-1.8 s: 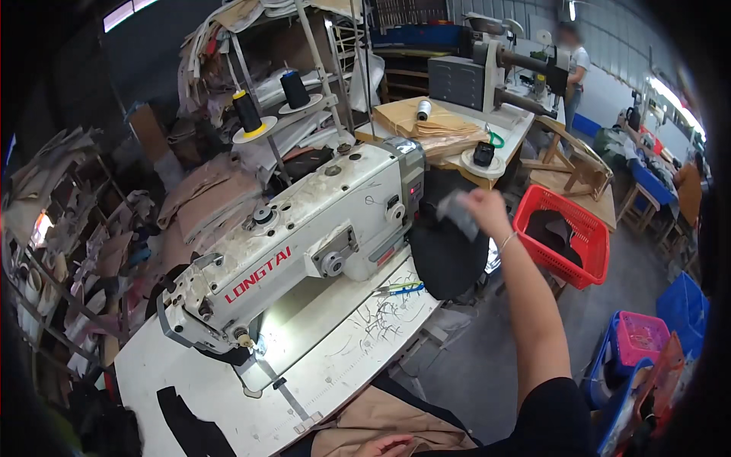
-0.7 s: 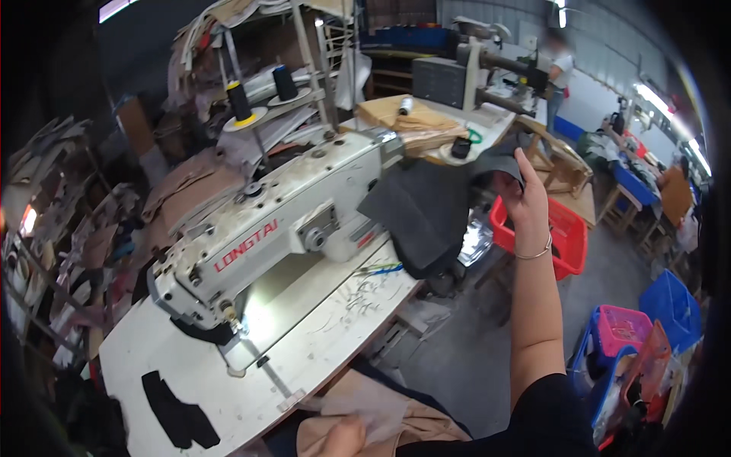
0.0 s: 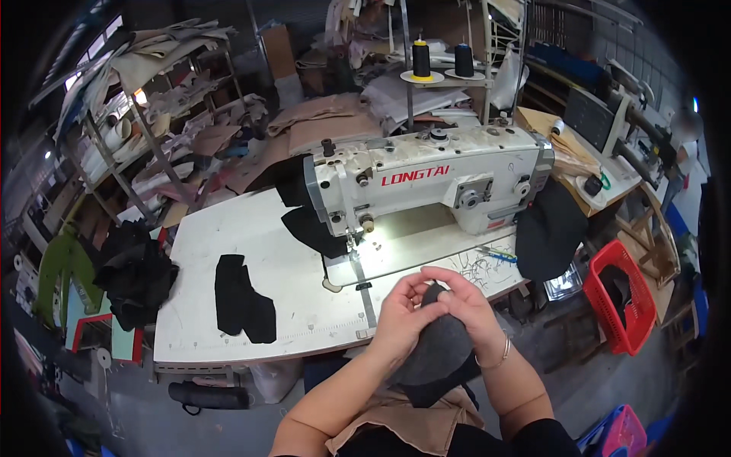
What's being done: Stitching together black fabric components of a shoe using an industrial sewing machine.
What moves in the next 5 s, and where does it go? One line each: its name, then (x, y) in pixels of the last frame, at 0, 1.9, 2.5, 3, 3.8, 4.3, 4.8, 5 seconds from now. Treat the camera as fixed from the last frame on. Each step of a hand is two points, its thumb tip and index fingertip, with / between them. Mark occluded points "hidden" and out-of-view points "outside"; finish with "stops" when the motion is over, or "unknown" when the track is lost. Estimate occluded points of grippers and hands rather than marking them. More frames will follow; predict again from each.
large black fabric shoe panel: (435, 348) (349, 331) (342, 301) (391, 373) (404, 351) (401, 359) (403, 305) (400, 306)
narrow curved black fabric piece: (240, 299) (240, 299) (240, 299) (240, 299) (247, 294) (193, 328) (335, 316) (338, 314)
left hand: (445, 305)/(435, 273) (305, 422)/(346, 381) (375, 338)/(365, 325) (366, 336)/(364, 330) (226, 285)/(231, 275) (150, 322)/(145, 313) (340, 277)/(341, 264) (350, 271)/(351, 264)
right hand: (441, 298)/(426, 270) (380, 311)/(366, 305) (383, 312)/(363, 297) (391, 327)/(380, 308) (416, 333)/(406, 326) (415, 340)/(399, 334) (369, 267)/(373, 259) (368, 266)/(375, 259)

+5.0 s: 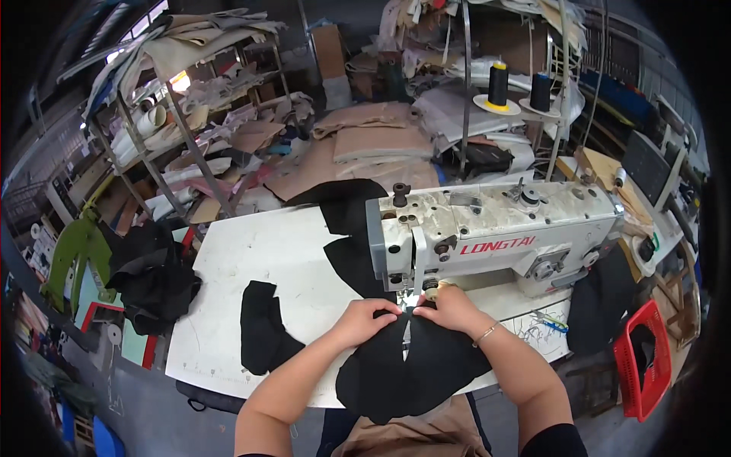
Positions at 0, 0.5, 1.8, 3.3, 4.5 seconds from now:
large black fabric shoe panel: (441, 360) (437, 361) (433, 352) (440, 328) (439, 326)
narrow curved black fabric piece: (375, 363) (373, 365) (374, 360) (377, 336) (378, 335)
left hand: (393, 318)/(396, 309) (391, 314)/(392, 306) (393, 305)/(391, 296) (417, 408)/(421, 368) (398, 378)/(414, 361)
right hand: (414, 313)/(421, 305) (410, 308)/(434, 303) (412, 302)/(430, 282) (446, 401)/(440, 367) (434, 390)/(417, 377)

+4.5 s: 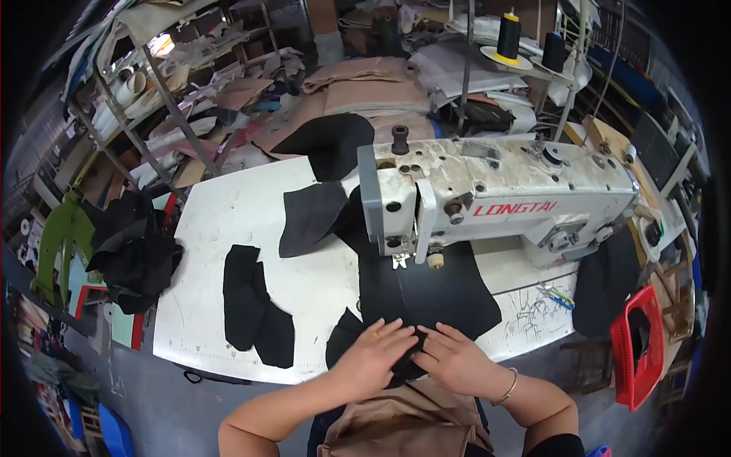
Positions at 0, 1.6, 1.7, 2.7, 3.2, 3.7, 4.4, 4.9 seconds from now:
large black fabric shoe panel: (440, 297) (432, 289) (432, 290) (414, 284) (420, 293) (424, 283) (418, 277) (410, 291)
narrow curved black fabric piece: (372, 306) (375, 275) (374, 275) (374, 254) (376, 259) (372, 254) (368, 241) (363, 236)
left hand: (394, 354)/(412, 337) (378, 315)/(392, 300) (379, 314)/(391, 299) (382, 298)/(392, 290) (365, 292)/(380, 281) (380, 296)/(391, 290) (377, 289)/(392, 280) (373, 285)/(386, 280)
right hand: (433, 367)/(415, 353) (429, 338)/(416, 326) (428, 338)/(416, 327) (423, 317)/(415, 308) (428, 338)/(414, 331) (418, 337)/(404, 321) (415, 321)/(405, 306) (432, 318)/(435, 303)

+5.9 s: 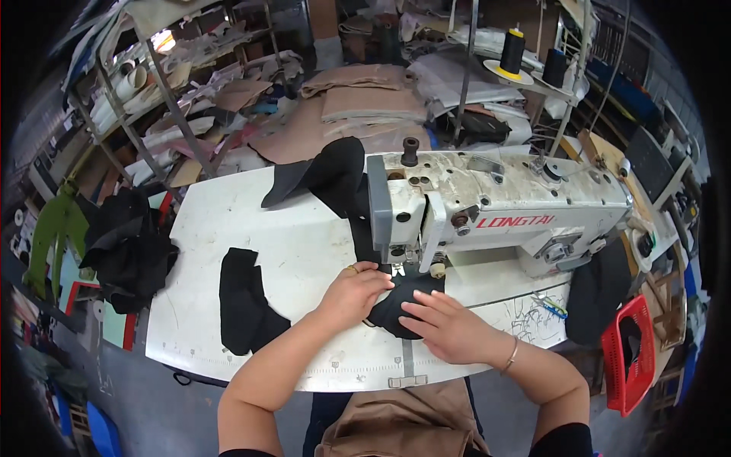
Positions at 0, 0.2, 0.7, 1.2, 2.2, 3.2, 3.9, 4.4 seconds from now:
narrow curved black fabric piece: (364, 242) (362, 240) (358, 235) (356, 231) (358, 230) stops
left hand: (380, 292)/(390, 284) (378, 296)/(390, 290) (380, 293)/(392, 286) (378, 289)/(390, 282) (379, 284)/(389, 274) (376, 282)/(386, 267) (361, 284)/(376, 273) (362, 283)/(376, 272)
right hand: (428, 336)/(411, 323) (417, 332)/(413, 326) (406, 325)/(409, 321) (409, 319)/(407, 311) (409, 312)/(403, 300) stops

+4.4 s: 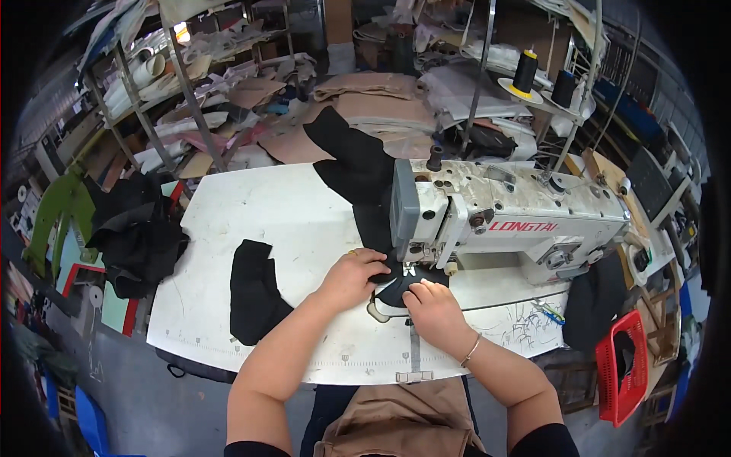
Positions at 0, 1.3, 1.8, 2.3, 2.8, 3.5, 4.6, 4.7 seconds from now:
large black fabric shoe panel: (413, 280) (414, 278) (412, 283) (411, 281) (411, 274) (407, 264) (385, 241) (384, 237)
narrow curved black fabric piece: (372, 226) (366, 248) stops
left hand: (372, 281)/(386, 271) (391, 304)/(400, 296) (390, 309)/(400, 300) unknown
right hand: (415, 310)/(409, 298) (436, 305)/(422, 298) (437, 303)/(428, 300) (427, 308)/(417, 296) (428, 292)/(423, 283) (435, 299)/(426, 289) (421, 312)/(414, 301) (422, 310)/(416, 300)

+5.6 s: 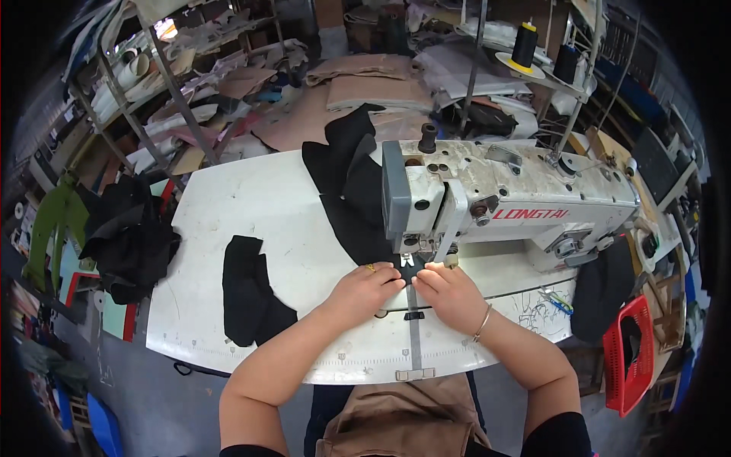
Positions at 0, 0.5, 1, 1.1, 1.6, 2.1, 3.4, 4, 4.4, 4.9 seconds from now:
large black fabric shoe panel: (370, 206) (368, 194) (368, 189) (369, 189) (371, 196) (370, 200) (366, 217) stops
large black fabric shoe panel: (602, 292) (602, 292) (602, 292) (602, 292) (602, 292) (602, 292) (602, 292) (647, 261) (549, 374) (432, 433)
left hand: (387, 294)/(400, 284) (382, 281)/(396, 271) (385, 275)/(397, 265) (385, 276)/(398, 265) (398, 272)/(410, 260) (395, 274)/(409, 261) (421, 388)/(431, 377) (436, 434)/(439, 417) (456, 392)/(474, 374) (445, 407)/(452, 390)
right hand: (426, 294)/(419, 283) (434, 285)/(424, 266) (436, 258)/(444, 241) (439, 256)/(448, 242) (569, 268)/(574, 259) (560, 271)/(572, 258) (571, 297)/(587, 284) (655, 249)/(652, 249) (568, 348)/(569, 346) (447, 417)/(454, 409)

